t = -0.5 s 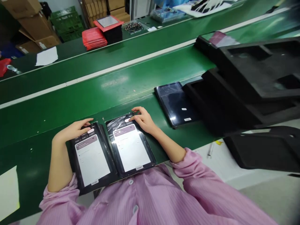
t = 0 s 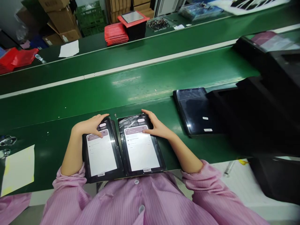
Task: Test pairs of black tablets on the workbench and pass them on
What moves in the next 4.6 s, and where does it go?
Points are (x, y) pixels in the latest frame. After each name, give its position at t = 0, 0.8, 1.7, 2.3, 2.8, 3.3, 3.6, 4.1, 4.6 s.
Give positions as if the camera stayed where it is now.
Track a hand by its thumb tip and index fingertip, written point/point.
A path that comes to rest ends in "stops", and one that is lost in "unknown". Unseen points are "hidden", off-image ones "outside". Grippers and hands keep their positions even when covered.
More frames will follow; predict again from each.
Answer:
left hand: (104, 135)/(108, 115) (108, 138)/(111, 116) (108, 138)/(113, 130) (108, 137)/(112, 128) (108, 137)/(111, 119) (108, 137)/(104, 122) (107, 139)/(104, 121) (109, 142)/(107, 126) (110, 143)/(108, 128)
right hand: (142, 130)/(141, 110) (148, 132)/(151, 118) (152, 132)/(152, 127) (153, 132)/(150, 123) stops

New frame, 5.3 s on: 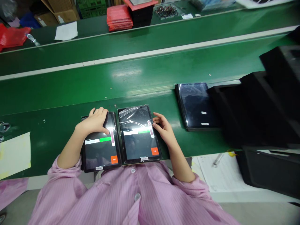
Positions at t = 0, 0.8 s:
left hand: (109, 132)/(108, 116) (86, 157)/(80, 138)
right hand: (152, 124)/(153, 114) (154, 143)/(148, 137)

